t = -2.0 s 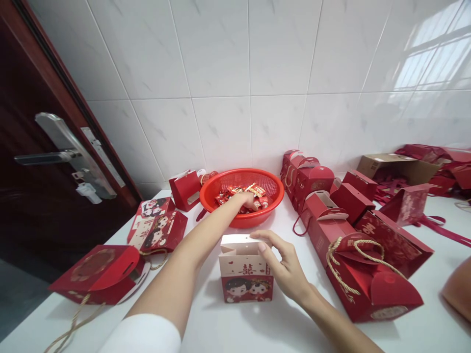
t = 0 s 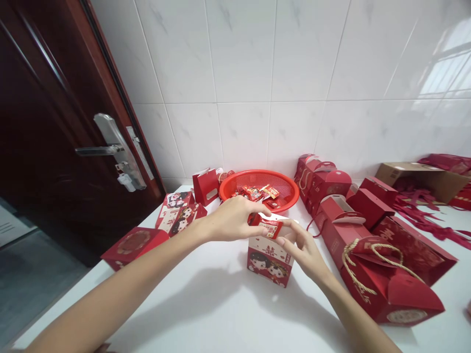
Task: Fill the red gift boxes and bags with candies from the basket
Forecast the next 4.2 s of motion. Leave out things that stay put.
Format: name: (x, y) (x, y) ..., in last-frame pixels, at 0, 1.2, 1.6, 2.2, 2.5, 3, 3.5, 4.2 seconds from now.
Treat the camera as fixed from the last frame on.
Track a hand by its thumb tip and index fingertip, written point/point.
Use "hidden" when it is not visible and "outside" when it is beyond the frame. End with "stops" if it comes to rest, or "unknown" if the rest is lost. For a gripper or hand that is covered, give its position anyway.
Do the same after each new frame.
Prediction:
red and white candy packets: (269, 227) (268, 239) (271, 235) (276, 229) (275, 233) hidden hidden hidden
left hand: (269, 230)/(273, 219) (287, 219)/(285, 229) (290, 226)/(283, 231) (299, 212)/(296, 220) (299, 215)/(297, 222) (288, 215)/(288, 219) (264, 241)/(264, 221) (259, 235)/(259, 229)
right hand: (276, 236)/(271, 225) (275, 238)/(271, 228) (278, 236)/(270, 228) (278, 234)/(271, 224) (279, 235)/(271, 227) (279, 235)/(271, 224) (284, 230)/(278, 215) (277, 232)/(272, 230)

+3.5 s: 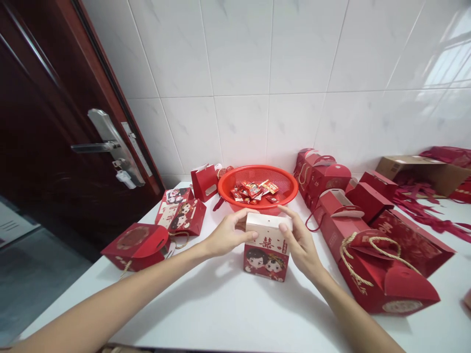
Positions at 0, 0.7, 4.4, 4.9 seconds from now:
cream and red gift box with cartoon couple: (267, 250) (263, 251) (443, 301) (443, 301)
red gift box with rope handle and white interior: (137, 246) (137, 246) (153, 253) (233, 254)
left hand: (261, 234)/(261, 215) (256, 228)/(256, 222) (144, 231)/(151, 235) (227, 225)/(234, 227)
right hand: (281, 223)/(275, 208) (274, 225)/(270, 223) unknown

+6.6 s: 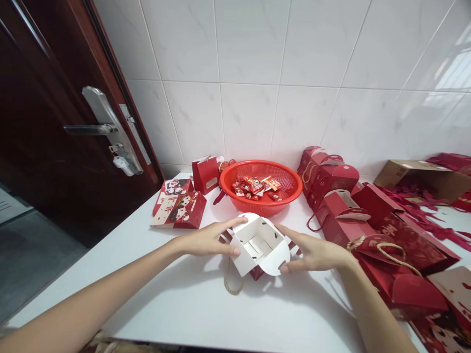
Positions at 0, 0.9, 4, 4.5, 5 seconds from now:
red gift box with rope handle and white interior: (258, 249) (255, 234) (263, 248) stops
red plastic candy basket: (261, 186) (261, 186) (258, 170) stops
left hand: (241, 253)/(248, 218) (240, 233)/(239, 207) (257, 189)/(256, 184) (258, 194)/(256, 177) (261, 195)/(264, 196)
right hand: (280, 272)/(265, 226) (268, 255)/(282, 251) unknown

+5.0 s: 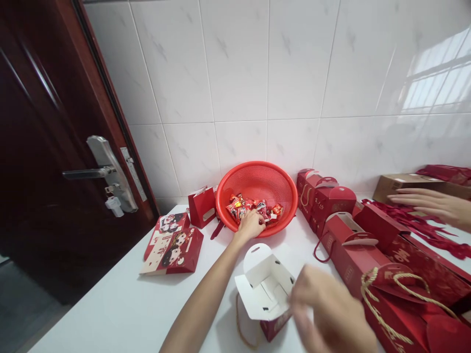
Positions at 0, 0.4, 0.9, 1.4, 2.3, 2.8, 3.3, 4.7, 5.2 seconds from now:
red plastic candy basket: (256, 199) (255, 199) (249, 197) (253, 193) stops
left hand: (262, 225)/(265, 225) (263, 230)/(269, 225) (258, 222)/(262, 216) (258, 215)/(264, 211) (251, 216)/(251, 206) (246, 219)/(241, 210) (246, 219)/(248, 211) (251, 219)/(252, 211) (248, 217)/(247, 207)
right hand: (292, 281)/(286, 286) (282, 220)/(278, 215) (276, 236)/(272, 227) (270, 235)/(267, 228) (266, 234)/(265, 227) unknown

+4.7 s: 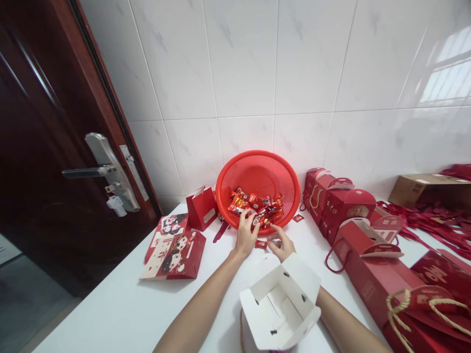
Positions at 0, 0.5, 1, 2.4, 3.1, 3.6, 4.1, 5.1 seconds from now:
red and gold wrapped candy: hidden hidden (265, 229) (265, 229) (266, 243) (267, 244) (266, 243) (273, 246)
left hand: (256, 222)/(258, 214) (253, 221)/(253, 209) (254, 223)/(255, 212) (256, 225)/(256, 214) (255, 224)/(254, 214) (254, 223)/(257, 219) (249, 208)/(248, 198) (272, 249)/(269, 249)
right hand: (269, 243)/(269, 227) (270, 242)/(270, 229) (270, 243)/(266, 232) (273, 240)/(269, 223) (272, 244)/(268, 233) (272, 243)/(270, 236) (273, 242)/(270, 236) (279, 239)/(278, 231)

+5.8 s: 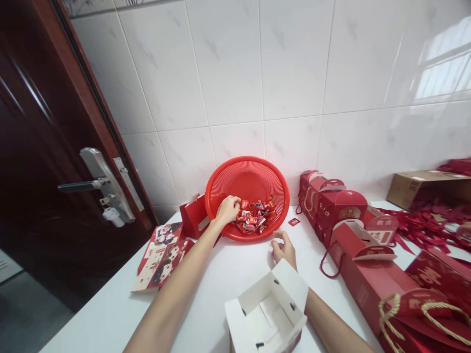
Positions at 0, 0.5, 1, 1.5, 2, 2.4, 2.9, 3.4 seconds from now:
small dark red wrapped candies: hidden hidden hidden (257, 248) (257, 248) (259, 252) (259, 250) (266, 241)
left hand: (237, 204)/(242, 202) (250, 215)/(249, 200) (254, 219)/(258, 205) (265, 220)/(266, 214) (257, 236)/(262, 238) (254, 255)/(263, 251) (259, 257)/(260, 254) (263, 243)/(268, 235)
right hand: (273, 242)/(271, 236) (268, 248)/(265, 231) (267, 248)/(265, 232) (267, 247)/(263, 236) (268, 246)/(265, 234) (268, 247)/(263, 241) (277, 240)/(276, 239) (269, 236)/(273, 246)

